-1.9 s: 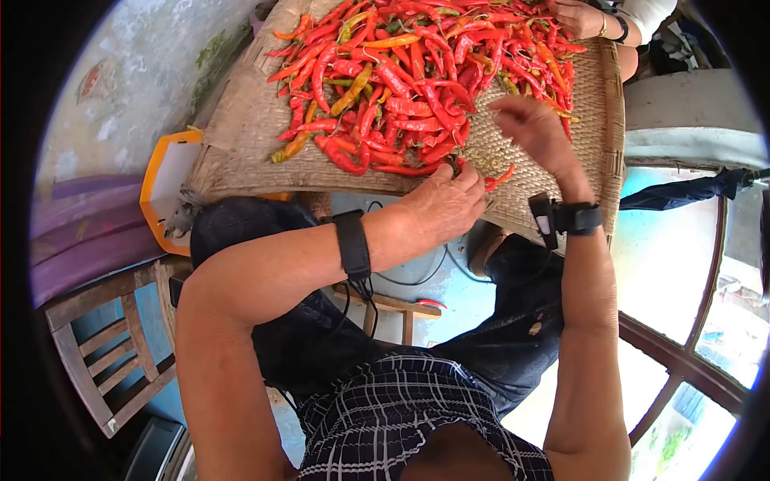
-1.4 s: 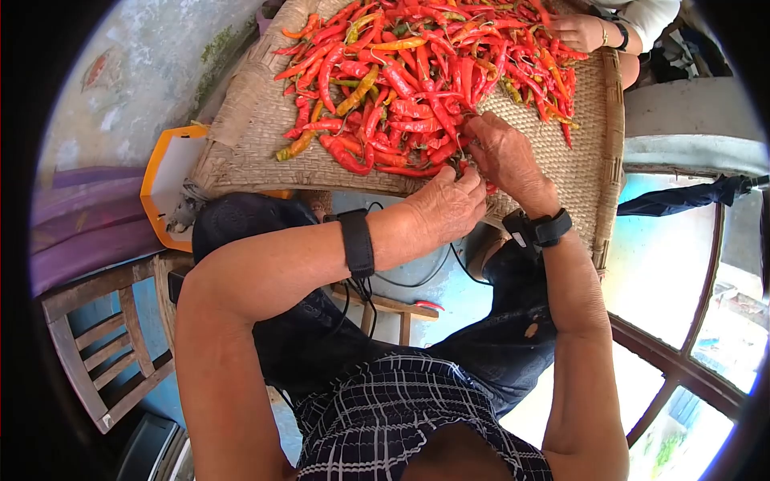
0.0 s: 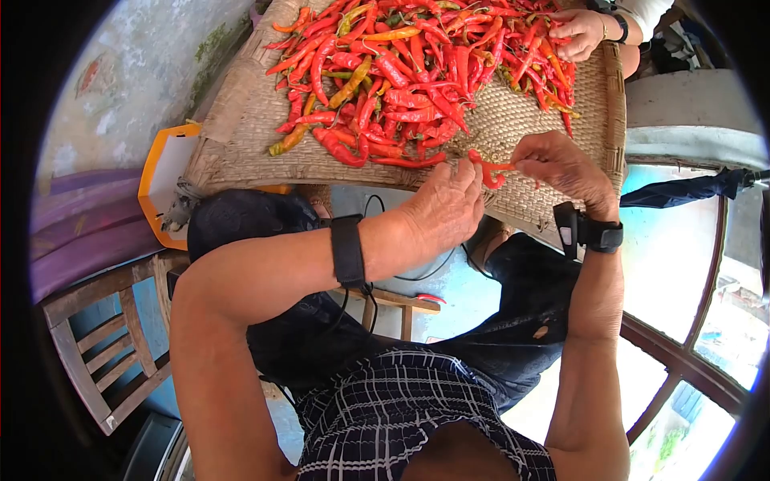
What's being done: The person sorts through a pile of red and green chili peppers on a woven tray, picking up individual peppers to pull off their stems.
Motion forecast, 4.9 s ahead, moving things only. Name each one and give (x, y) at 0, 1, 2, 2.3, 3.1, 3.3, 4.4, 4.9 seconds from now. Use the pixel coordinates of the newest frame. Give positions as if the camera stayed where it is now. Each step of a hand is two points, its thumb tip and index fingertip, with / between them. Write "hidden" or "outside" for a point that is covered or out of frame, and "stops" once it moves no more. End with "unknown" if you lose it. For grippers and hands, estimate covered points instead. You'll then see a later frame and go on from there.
left hand: (456, 208)/(469, 184) (419, 183)/(422, 169) (447, 170)/(455, 163) (448, 154)/(448, 148) (475, 113)/(490, 87) (491, 95)/(501, 53) (429, 111)/(458, 92) (441, 96)/(445, 77)
right hand: (520, 172)/(518, 172) (479, 144)/(466, 134) (571, 68)/(551, 52) (474, 159)/(471, 159) (573, 78)/(575, 64) (567, 90)/(564, 75) (493, 129)/(491, 102) (523, 121)/(516, 113)

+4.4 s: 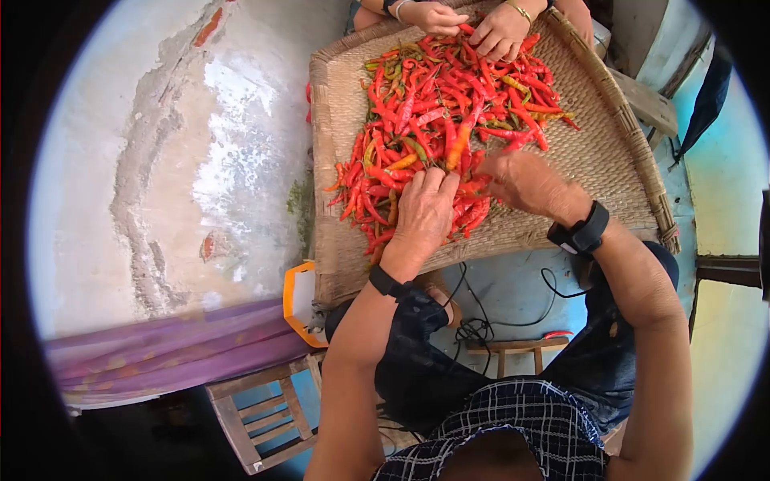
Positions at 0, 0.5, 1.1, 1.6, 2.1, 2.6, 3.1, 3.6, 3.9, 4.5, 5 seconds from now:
yellow-orange chili pepper: hidden hidden (468, 185) (469, 170) (469, 170) (482, 153) (488, 151) (484, 172) (491, 189) (494, 98) (502, 81)
left hand: (442, 201)/(451, 177) (444, 186)/(437, 171) (450, 192)/(451, 176) (447, 193)/(445, 174) (443, 190)/(444, 175) (440, 194)/(440, 174) (444, 197)/(446, 178) (473, 198)/(464, 175) (486, 208)/(479, 186) (472, 197)/(469, 192) (477, 204)/(473, 199)
right hand: (491, 185)/(478, 166) (492, 174)/(490, 168) (477, 199)/(473, 176) (502, 191)/(498, 185) (481, 167)/(473, 149) (499, 167)/(502, 162) (486, 164)/(493, 162) (480, 183)/(479, 180) (483, 196)/(476, 190) (502, 100)/(496, 88) (507, 167)/(517, 162)

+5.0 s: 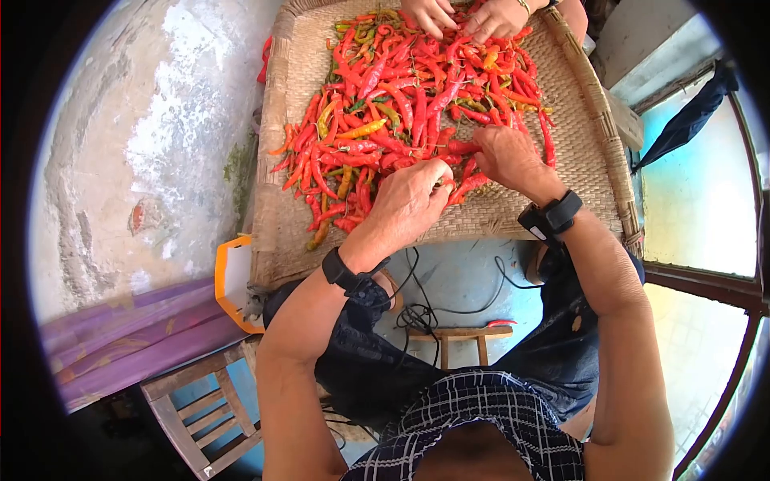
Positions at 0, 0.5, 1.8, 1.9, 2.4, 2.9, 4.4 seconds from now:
plump red chili pepper: (463, 147) (473, 78) hidden hidden hidden hidden hidden
long curved red chili pepper: hidden hidden (452, 142) (442, 139) (432, 140) (445, 140) (452, 144)
left hand: (449, 185)/(443, 179) (447, 190)/(444, 184) (450, 178)/(442, 166) (449, 176)/(440, 162) (435, 172)/(426, 155) (443, 179)/(432, 159) (443, 177)/(434, 160)
right hand: (478, 150)/(489, 146) (485, 97)/(475, 100) (452, 147)/(465, 150) (443, 148)/(453, 155) (480, 101)/(480, 111) (490, 138)/(504, 132) (510, 58)/(496, 56)

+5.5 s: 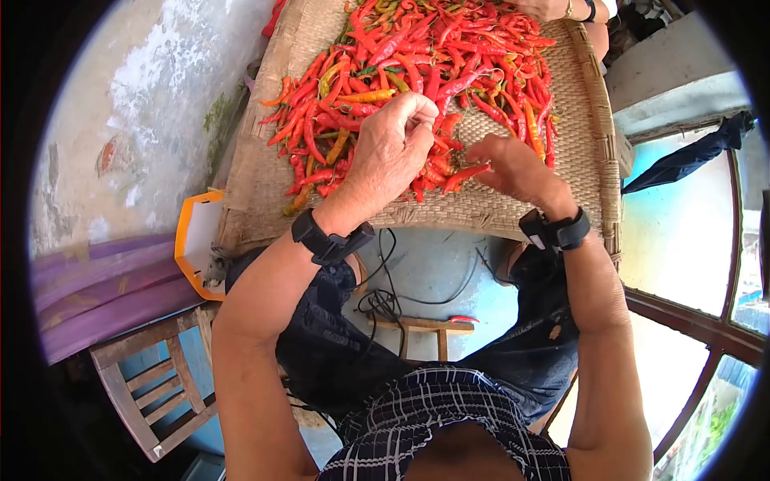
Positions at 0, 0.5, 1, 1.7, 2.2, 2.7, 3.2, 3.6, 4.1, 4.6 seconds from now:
tapered red chili pepper: (463, 176) (499, 141) hidden hidden hidden hidden hidden hidden hidden hidden
red chili pepper: hidden hidden hidden hidden hidden hidden hidden (459, 166) (492, 141) hidden
left hand: (424, 124)/(429, 113) (421, 123)/(425, 109) (433, 123)/(435, 116) (425, 176)/(426, 168) (424, 167)/(431, 162) (424, 165)/(431, 163) (422, 167)/(427, 163) stops
right hand: (473, 174)/(465, 153) (503, 152)/(502, 150) (451, 154)/(450, 152) (512, 89)/(508, 103) (513, 82)/(506, 78) (475, 155)/(473, 147) (503, 109)/(495, 97) (470, 164)/(473, 156) (514, 152)/(514, 146) (488, 132)/(486, 121)

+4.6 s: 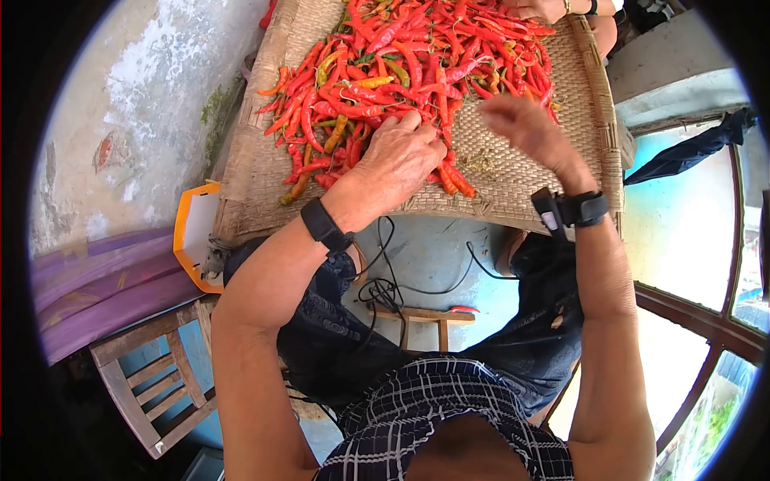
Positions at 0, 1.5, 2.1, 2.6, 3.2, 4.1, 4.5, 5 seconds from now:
curved red chili pepper: hidden hidden (479, 129) (452, 140) hidden hidden hidden hidden
slender red chili pepper: hidden hidden hidden hidden hidden (458, 149) (513, 164) (497, 152)
left hand: (424, 159)/(428, 156) (422, 158)/(424, 154) (417, 143)/(418, 136) (430, 142)/(421, 132) (423, 171)/(423, 166) (436, 133)/(427, 128) (394, 153)/(391, 143) (414, 132)/(408, 127)
right hand: (489, 118)/(487, 108) (488, 114)/(492, 104) (531, 81)/(519, 79) (463, 154)/(461, 152) (490, 137)/(486, 130) (455, 152)/(456, 153) (510, 115)/(522, 122) (495, 141)/(499, 142)

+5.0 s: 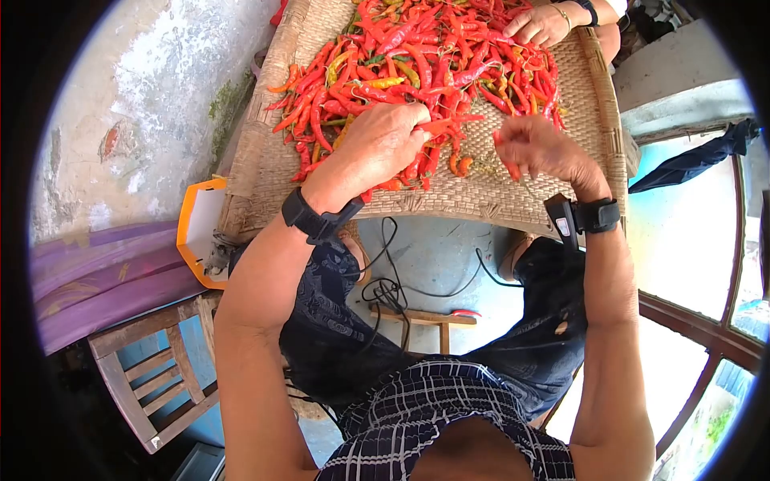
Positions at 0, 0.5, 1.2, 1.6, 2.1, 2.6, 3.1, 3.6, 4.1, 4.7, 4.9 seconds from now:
pointed red chili pepper: (438, 126) (440, 158) hidden hidden hidden hidden hidden hidden hidden hidden hidden
left hand: (426, 134)/(419, 128) (432, 147)/(424, 141) (421, 136)/(425, 126) (397, 120)/(405, 103) (406, 126)/(408, 123) (401, 135)/(406, 133) (403, 141)/(407, 138) (392, 138)/(400, 135) (394, 139)/(402, 132) (398, 141)/(405, 134) (436, 146)/(437, 115)
right hand: (504, 145)/(509, 147) (455, 157)/(458, 156) (450, 144)/(443, 125) (458, 164)/(471, 162) (456, 141)/(452, 121) (456, 148)/(456, 142) (482, 102)/(487, 92) (477, 125)/(478, 128) (448, 140)/(457, 97) (480, 131)/(481, 136) (476, 129)/(472, 132)

